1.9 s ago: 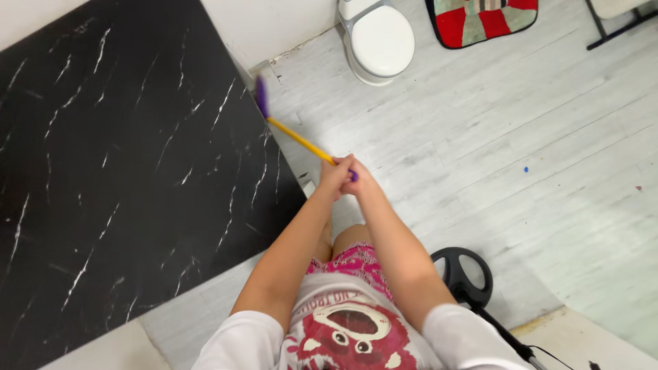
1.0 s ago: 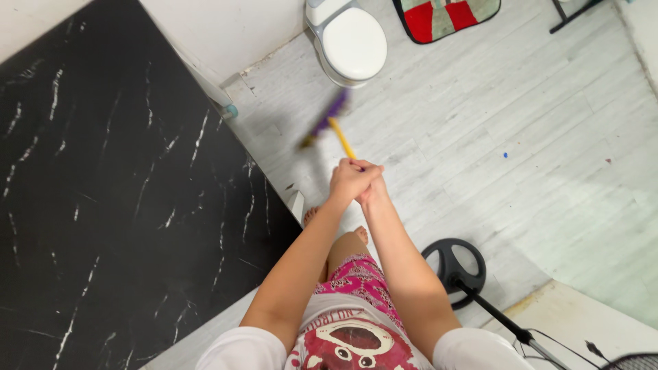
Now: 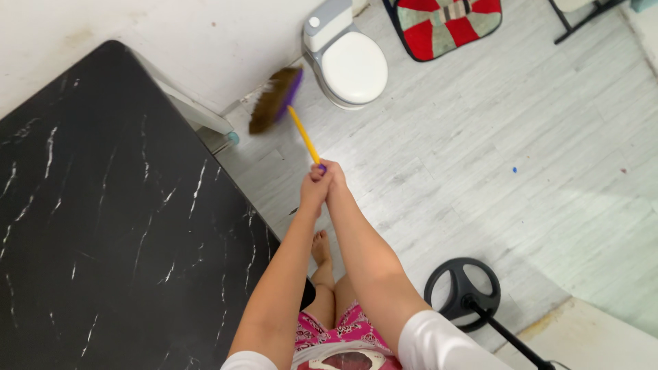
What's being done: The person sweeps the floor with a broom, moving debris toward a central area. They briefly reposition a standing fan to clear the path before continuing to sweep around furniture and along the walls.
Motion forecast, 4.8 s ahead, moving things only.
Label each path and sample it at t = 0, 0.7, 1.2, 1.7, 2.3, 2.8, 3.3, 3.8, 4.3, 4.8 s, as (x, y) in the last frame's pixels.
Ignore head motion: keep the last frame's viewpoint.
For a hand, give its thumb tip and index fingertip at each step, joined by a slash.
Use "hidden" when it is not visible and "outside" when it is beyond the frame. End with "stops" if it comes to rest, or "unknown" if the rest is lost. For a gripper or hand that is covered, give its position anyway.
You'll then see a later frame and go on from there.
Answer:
broom with yellow handle and purple head: (297, 123) (417, 130) (487, 117) (487, 122) (494, 15) (473, 23) outside outside (543, 55) (522, 71)
left hand: (331, 172)/(323, 175) (417, 193)/(406, 194) (466, 164)/(455, 178) (514, 165)/(488, 165) (489, 78)/(482, 90) (446, 47)/(441, 66) (450, 40)/(441, 51) (456, 44)/(450, 62) (480, 77)/(464, 98) (500, 99)/(487, 114)
right hand: (319, 157)/(319, 164) (419, 188)/(415, 192) (461, 161)/(458, 158) (480, 164)/(474, 167) (486, 88)/(486, 87) (442, 57)/(438, 55) (441, 46)/(441, 48) (465, 49)/(464, 42) (498, 84)/(500, 84) (499, 106)/(497, 106)

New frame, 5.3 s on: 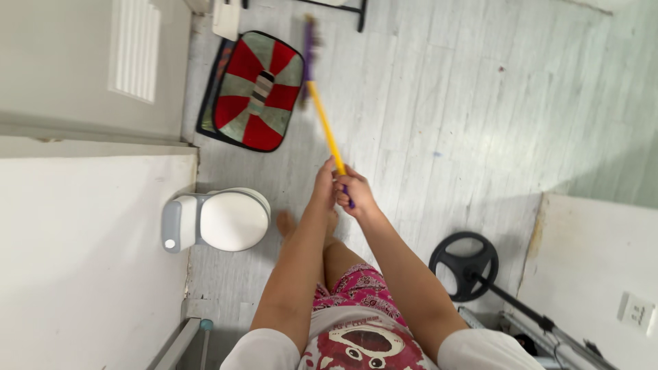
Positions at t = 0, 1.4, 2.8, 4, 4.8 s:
broom with yellow handle and purple head: (320, 108) (228, 33) (325, 19) (427, 23) (321, 164)
left hand: (331, 158)/(341, 165) (220, 90)/(239, 94) (297, 76)/(305, 90) (384, 54)/(378, 70) (329, 129)/(316, 132)
right hand: (339, 179)/(338, 169) (230, 91)/(232, 87) (306, 68)/(311, 66) (383, 55)/(380, 54) (309, 137)/(308, 135)

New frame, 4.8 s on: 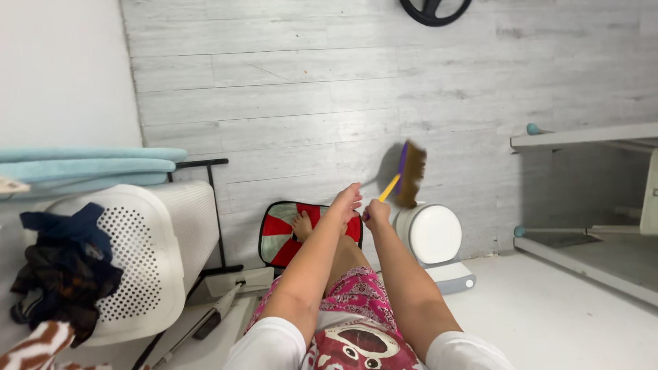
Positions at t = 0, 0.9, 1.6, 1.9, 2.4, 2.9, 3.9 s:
broom with yellow handle and purple head: (394, 182) (373, 149) (275, 105) (261, 197) (304, 208) (291, 239) (314, 193)
left hand: (360, 182)/(360, 191) (337, 174)/(343, 186) (297, 163)/(314, 164) (297, 190)/(311, 188) (315, 211)/(333, 204) (313, 226)/(326, 212) (325, 199)/(347, 190)
right hand: (370, 198)/(369, 199) (347, 177)/(345, 183) (312, 157)/(308, 169) (319, 204)/(324, 209) (337, 213)/(339, 215) (341, 221)/(342, 221) (345, 197)/(348, 200)

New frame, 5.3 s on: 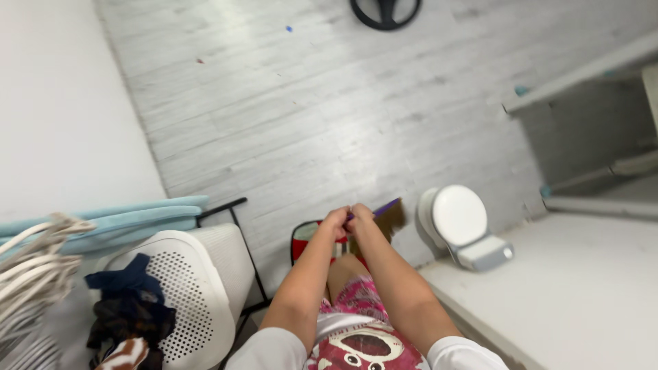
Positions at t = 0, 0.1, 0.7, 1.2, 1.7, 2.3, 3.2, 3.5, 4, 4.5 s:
broom with yellow handle and purple head: (378, 214) (355, 196) (376, 188) (311, 144) (377, 191) (298, 126) (446, 118) (435, 130) (372, 74) (451, 82)
left hand: (351, 205)/(359, 212) (344, 198)/(350, 204) (342, 194)/(350, 200) (313, 180)/(328, 186) (336, 194)/(347, 205) (318, 171)/(320, 173) (420, 128)/(425, 142) (419, 126)/(419, 135) (380, 117)/(391, 120) (421, 122)/(432, 134)
right hand: (352, 203)/(350, 204) (346, 196)/(346, 196) (346, 197)/(345, 197) (328, 172)/(329, 177) (337, 198)/(337, 202) (316, 163)/(319, 169) (415, 133)/(412, 140) (409, 129)/(407, 134) (399, 110)/(395, 111) (427, 125)/(427, 128)

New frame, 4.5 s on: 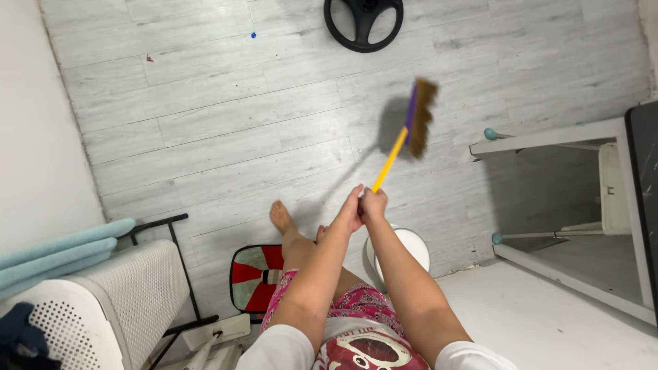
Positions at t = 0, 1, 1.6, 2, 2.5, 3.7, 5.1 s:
broom with yellow handle and purple head: (397, 147) (247, 70) (258, 116) (172, 59) (159, 34) (189, 36) (170, 117)
left hand: (360, 185)/(370, 199) (267, 123)/(271, 140) (246, 120)/(256, 126) (204, 95)/(211, 96) (215, 87)/(233, 90) (244, 85)/(258, 91) (243, 145)/(257, 150)
right hand: (366, 187)/(367, 191) (270, 116)/(268, 122) (254, 123)/(253, 125) (207, 88)/(203, 93) (223, 104)/(225, 102) (245, 97)/(247, 103) (245, 162)/(251, 169)

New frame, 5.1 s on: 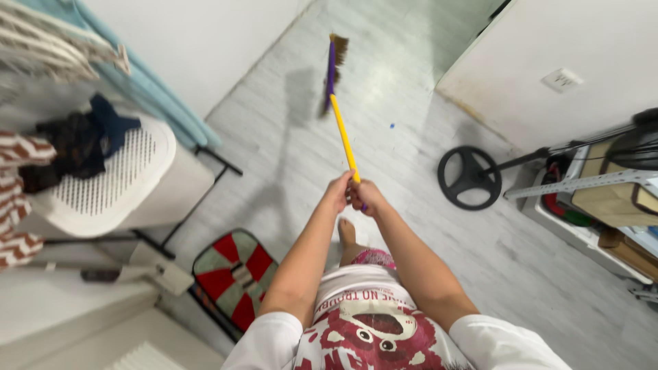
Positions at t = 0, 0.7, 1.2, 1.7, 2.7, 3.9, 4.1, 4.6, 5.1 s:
broom with yellow handle and purple head: (340, 121) (280, 215) (333, 121) (295, 153) (228, 222) (238, 141) (235, 136) (240, 108) (296, 64)
left hand: (353, 172)/(355, 181) (309, 204)/(318, 209) (330, 172)/(338, 175) (316, 165)/(332, 164) (258, 216)/(268, 217) (264, 192)/(273, 189) (269, 174)/(278, 172) (276, 141)/(287, 140) (298, 114)/(309, 119)
right hand: (350, 180)/(348, 187) (318, 211)/(323, 212) (344, 166)/(343, 166) (331, 159)/(334, 160) (273, 217)/(274, 212) (268, 179)/(265, 180) (270, 162)/(268, 163) (288, 130)/(288, 131) (308, 106)/(308, 107)

